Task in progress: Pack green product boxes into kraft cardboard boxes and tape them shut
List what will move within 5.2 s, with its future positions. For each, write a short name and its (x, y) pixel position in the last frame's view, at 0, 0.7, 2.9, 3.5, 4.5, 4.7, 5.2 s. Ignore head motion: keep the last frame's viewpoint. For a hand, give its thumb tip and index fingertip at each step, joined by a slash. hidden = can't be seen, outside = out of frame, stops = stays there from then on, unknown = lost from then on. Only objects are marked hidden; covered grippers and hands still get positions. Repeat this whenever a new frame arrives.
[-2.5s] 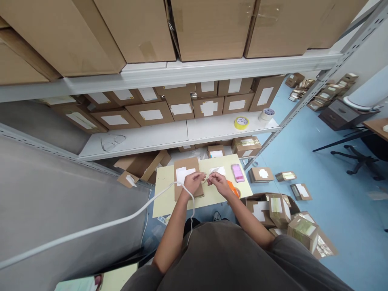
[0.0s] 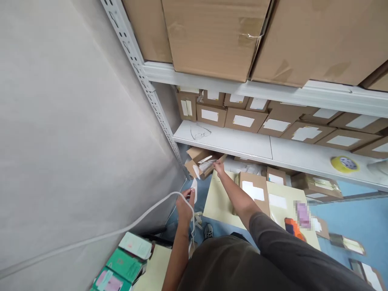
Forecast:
flat kraft cardboard box with white labels: (254, 193) (252, 191) (251, 191) (253, 190) (244, 187) (275, 196) outside
white adhesive label: (194, 191) (255, 197) (259, 206) (259, 205) hidden hidden hidden
left hand: (194, 189)/(195, 190) (248, 196)/(242, 190) (256, 204)/(251, 205) (260, 210)/(259, 199) (236, 202)/(234, 195) (260, 208)/(257, 200) outside
right hand: (210, 160)/(213, 161) (255, 198)/(255, 199) (265, 216)/(271, 219) (264, 215)/(261, 205) (256, 209)/(259, 205) (288, 225)/(290, 221) outside

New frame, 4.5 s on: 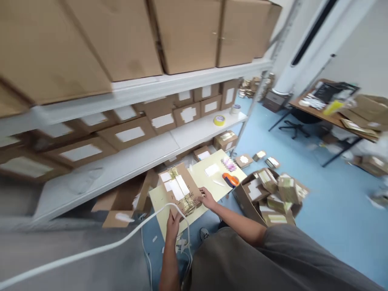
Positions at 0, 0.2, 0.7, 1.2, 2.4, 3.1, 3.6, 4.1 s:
flat kraft cardboard box with white labels: (180, 189) (201, 175) (292, 174) outside hidden hidden hidden hidden
orange and blue tape dispenser: (230, 180) (230, 180) (230, 180) (230, 180) (230, 180) (230, 180) (232, 177) (231, 167)
left hand: (180, 208)/(177, 203) (196, 195)/(194, 190) (280, 183)/(273, 177) (368, 230)/(354, 220) (251, 176)/(251, 178) (223, 177)/(220, 179) (225, 179)/(224, 179) (226, 174)/(223, 174)
right hand: (196, 197)/(197, 192) (214, 189)/(216, 184) (304, 200)/(305, 196) outside (285, 178)/(282, 173) (241, 172)/(239, 166) (232, 182)/(231, 179) (233, 173)/(232, 170)

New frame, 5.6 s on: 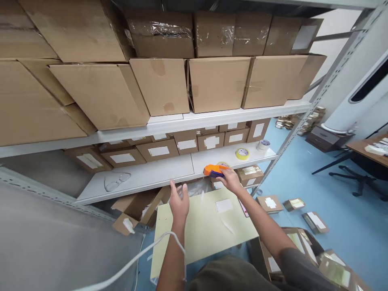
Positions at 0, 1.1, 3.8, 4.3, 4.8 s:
orange and blue tape dispenser: (216, 171) (212, 160) stops
green product box: hidden outside (163, 270) (199, 220) (197, 231)
left hand: (186, 186)/(173, 178) (167, 230)/(167, 234) (167, 269)/(160, 261) (199, 227)/(194, 220) unknown
right hand: (216, 178)/(217, 171) (196, 178)/(193, 172) (174, 263)/(171, 253) (202, 227)/(201, 217) (201, 240)/(202, 221)

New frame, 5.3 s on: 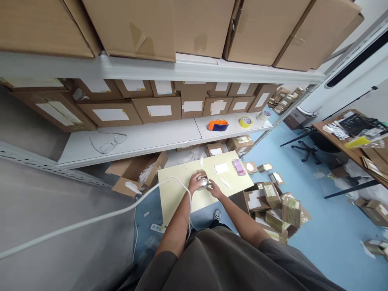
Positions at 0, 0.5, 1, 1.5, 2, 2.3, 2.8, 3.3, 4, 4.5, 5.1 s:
green product box: (203, 182) (204, 181) (203, 179) (208, 182) (216, 184) (216, 184) (216, 184) (216, 184) (216, 184) (211, 183) (207, 181)
pink tumbler: hidden hidden (204, 179) (219, 158) (221, 160) (222, 153) (221, 154) (221, 153) (214, 163) (207, 176) (205, 180)
right hand: (206, 189)/(206, 180) (204, 186)/(204, 181) (202, 183)/(205, 176) (219, 154)/(220, 147) (226, 156)/(221, 145) (223, 169)/(223, 143) (220, 170)/(226, 142) (220, 171)/(224, 144) (215, 179)/(215, 157) unknown

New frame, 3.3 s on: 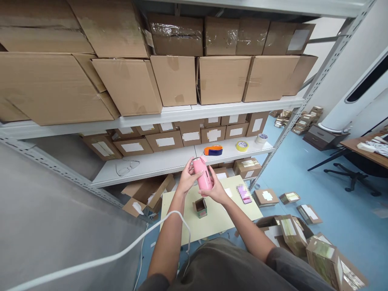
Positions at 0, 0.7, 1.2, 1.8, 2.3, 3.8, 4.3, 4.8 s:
green product box: (201, 208) (201, 208) (201, 206) (202, 205) (200, 206) (190, 205) (170, 199) (169, 198)
pink tumbler: (202, 175) (200, 185) (199, 199) (202, 204) hidden hidden hidden hidden
left hand: (202, 171)/(193, 157) (200, 178)/(196, 169) (199, 195)/(196, 186) (205, 203)/(200, 197) (201, 201)/(200, 201) (191, 203)/(189, 201) (167, 198)/(166, 196) (166, 193)/(166, 193)
right hand: (199, 191)/(209, 166) (205, 202)/(208, 180) unknown

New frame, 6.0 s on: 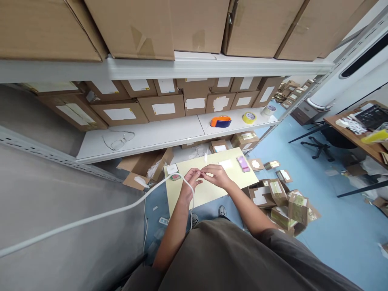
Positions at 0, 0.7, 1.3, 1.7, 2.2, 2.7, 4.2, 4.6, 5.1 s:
orange and blue tape dispenser: (221, 122) (221, 122) (221, 122) (221, 122) (221, 122) (221, 122) (225, 176) (230, 177) (239, 184)
left hand: (200, 171)/(199, 172) (203, 175)/(202, 175) (213, 168)/(211, 168) (228, 162)/(225, 161) (232, 156)/(229, 159) (222, 165)/(213, 162) (208, 185)/(205, 185) (218, 192)/(214, 193) (208, 247)/(205, 244)
right hand: (200, 176)/(198, 174) (207, 170)/(206, 172) (214, 169)/(214, 171) (242, 164)/(240, 164) (254, 157)/(251, 153) (232, 129)/(229, 122) (227, 180)/(225, 179) (232, 182)/(228, 179) (212, 200)/(205, 190)

